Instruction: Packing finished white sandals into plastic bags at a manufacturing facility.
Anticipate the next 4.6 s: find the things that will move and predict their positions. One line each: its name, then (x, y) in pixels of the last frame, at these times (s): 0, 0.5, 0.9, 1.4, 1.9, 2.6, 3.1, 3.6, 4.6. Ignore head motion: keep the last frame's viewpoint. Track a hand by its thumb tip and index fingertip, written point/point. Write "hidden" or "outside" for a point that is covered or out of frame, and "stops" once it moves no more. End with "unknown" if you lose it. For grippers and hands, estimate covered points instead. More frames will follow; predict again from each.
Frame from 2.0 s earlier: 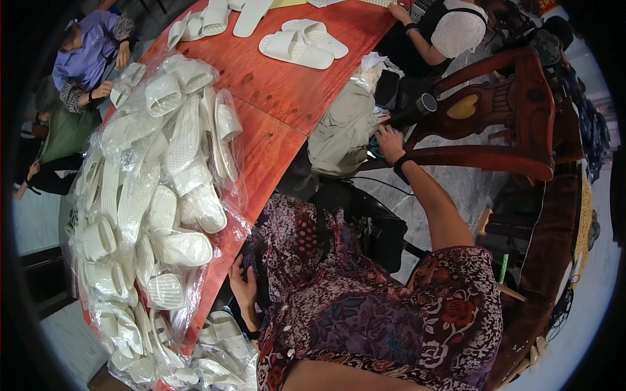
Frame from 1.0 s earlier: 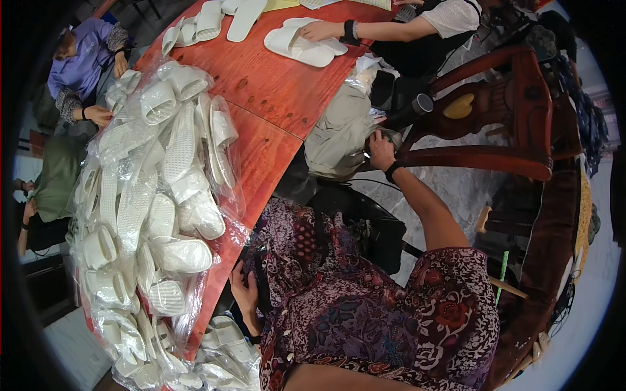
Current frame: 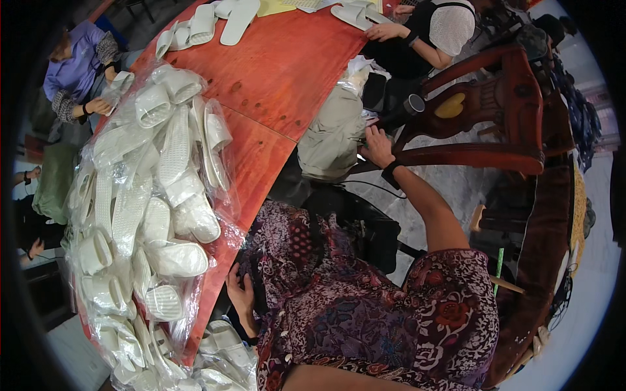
right hand: (361, 149)/(368, 132) (374, 146)/(377, 136) (392, 138)/(394, 132) (386, 139)/(389, 132) (400, 139)/(405, 134) (400, 139)/(404, 134) (402, 135)/(403, 133) (396, 137)/(398, 137) (354, 157)/(358, 157)

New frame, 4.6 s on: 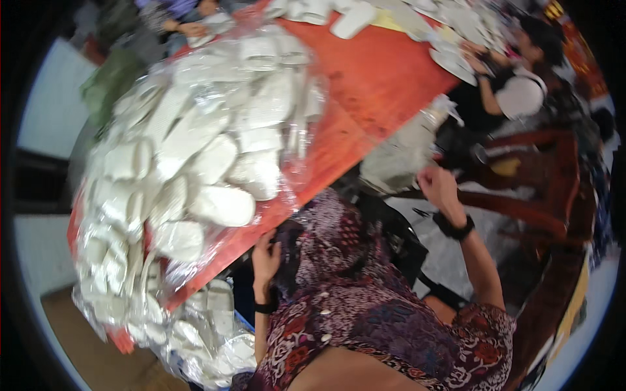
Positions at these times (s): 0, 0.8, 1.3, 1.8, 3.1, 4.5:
clear plastic bag: (306, 132) (306, 121) (313, 135) (308, 196) (284, 203) (141, 155)
white sandal: (298, 112) (296, 108) (307, 121) (298, 180) (279, 205) (269, 201)
white sandal: (313, 109) (313, 103) (327, 115) (323, 171) (295, 189) (272, 165)
left hand: (277, 243)/(272, 231) (258, 233)/(252, 221) (278, 201)/(274, 186) (268, 191)/(269, 182) (251, 171)/(231, 167) (78, 206)/(72, 194)
right hand: (420, 177)/(423, 178) (291, 147)/(311, 128) (318, 142)/(327, 133) (336, 214)/(337, 198) (290, 155)/(292, 155) (318, 11)/(314, 10)

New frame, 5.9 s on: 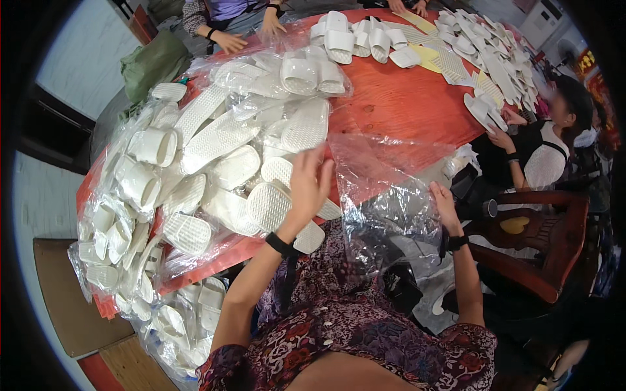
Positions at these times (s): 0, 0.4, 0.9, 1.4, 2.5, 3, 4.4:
clear plastic bag: (386, 200) (391, 163) (379, 153) (385, 144) (384, 129) stops
white sandal: (282, 215) (282, 215) (282, 215) (279, 216) (304, 225) (366, 174) (354, 173)
white sandal: (286, 178) (286, 178) (286, 178) (286, 178) (330, 196) (434, 138) (403, 130)
left hand: (329, 162)/(325, 147) (367, 214)/(371, 191) (365, 209)/(367, 188) (317, 200)/(312, 178) (278, 195)/(280, 186) (354, 151)/(352, 140) (354, 173)/(355, 171)
right hand: (433, 183)/(428, 192) (423, 147)/(425, 159) (409, 169)/(421, 149) (375, 166)/(381, 144) (329, 244)/(328, 208) (413, 171)/(413, 161) (404, 161)/(414, 149)

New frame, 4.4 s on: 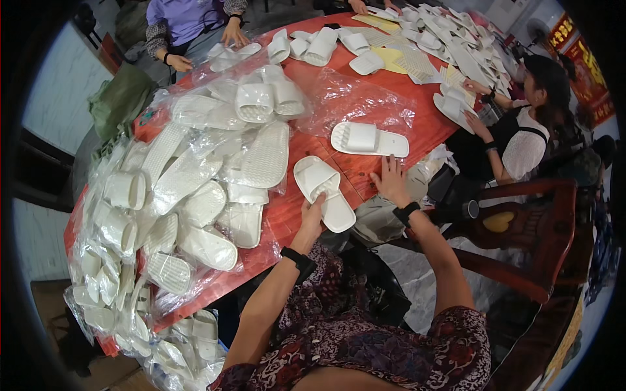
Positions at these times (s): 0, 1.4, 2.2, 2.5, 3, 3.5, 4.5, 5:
white sandal: (324, 193) (330, 189) (364, 174) (389, 162) (377, 124) (347, 145) stops
white sandal: (370, 141) (341, 158) (368, 162) (367, 146) (394, 121) (365, 127) stops
clear plastic bag: (265, 153) (265, 153) (265, 153) (265, 153) (265, 153) (265, 153) (250, 157) (210, 180)
left hand: (323, 193)/(324, 190) (342, 194)/(342, 187) (369, 227)/(373, 203) (358, 227)/(360, 199) (361, 232)/(364, 202) (359, 228)/(356, 196) (201, 168)/(196, 159) (136, 199)/(135, 196)
right hand: (374, 173)/(384, 158) (353, 184)/(351, 176) (378, 173)/(375, 166) (395, 162)/(397, 152) (385, 123)/(386, 118) (365, 178)/(361, 171) (285, 167)/(271, 153) (291, 128)/(278, 113)

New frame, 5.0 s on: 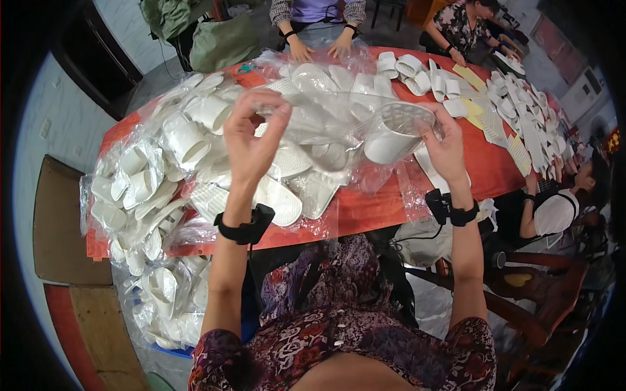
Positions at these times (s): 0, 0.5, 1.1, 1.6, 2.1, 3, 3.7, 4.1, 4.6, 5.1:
clear plastic bag: (352, 127) (317, 178) (330, 156) (335, 144) (334, 107) (412, 174) (405, 200) (429, 188) (429, 187) (432, 179)
pair of white sandals: (391, 132) (321, 202) (322, 199) (316, 194) (315, 207) stops
left hand: (283, 104)/(283, 101) (270, 137)/(271, 137) (276, 133)/(279, 131) (287, 114)/(290, 108) (275, 95)/(276, 88) (364, 175)/(364, 178) (371, 173)/(371, 176) (404, 191)/(389, 163) (408, 219)/(412, 200) (410, 220)/(414, 200)
right hand: (420, 124)/(417, 109) (362, 139)/(361, 138) (388, 114)/(383, 110) (399, 132)/(390, 124) (392, 116)/(385, 114) (455, 147)/(452, 154) (448, 205)/(445, 209) (463, 195)/(462, 200) (465, 183)/(468, 180) (336, 210)/(329, 180)

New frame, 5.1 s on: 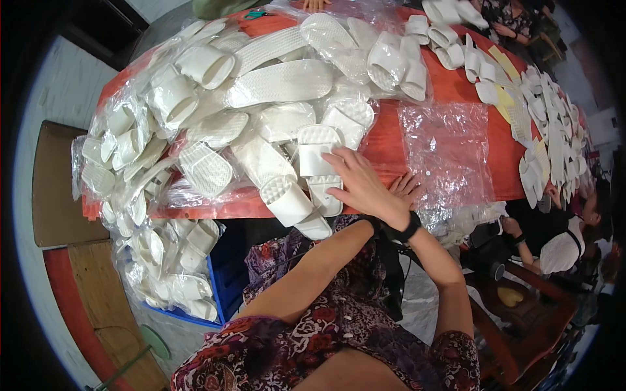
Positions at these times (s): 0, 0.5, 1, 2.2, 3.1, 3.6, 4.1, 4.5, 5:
clear plastic bag: (446, 166) (455, 165) (443, 168) (427, 152) (435, 171) (440, 172) stops
pair of white sandals: (308, 186) (304, 192) (299, 183) (488, 158) (457, 154) stops
bagged pair of white sandals: (345, 122) (345, 122) (345, 122) (345, 122) (345, 122) (345, 122) (332, 147) (359, 182) (314, 183)
left hand: (414, 205)/(422, 184) (414, 204)/(422, 184) (412, 205)/(420, 186) (407, 205)/(419, 180) (417, 208)/(424, 192) (308, 186)/(310, 163) (308, 194)/(303, 165) (343, 197)/(332, 152) (285, 194)/(284, 183)
right hand: (332, 190)/(328, 155) (314, 218)/(285, 171) (310, 181)/(309, 171) (490, 145)/(502, 129) (450, 162)/(456, 147) (367, 144)/(378, 132) (364, 133)/(364, 131) (390, 156)/(387, 148) (324, 156)/(324, 148)

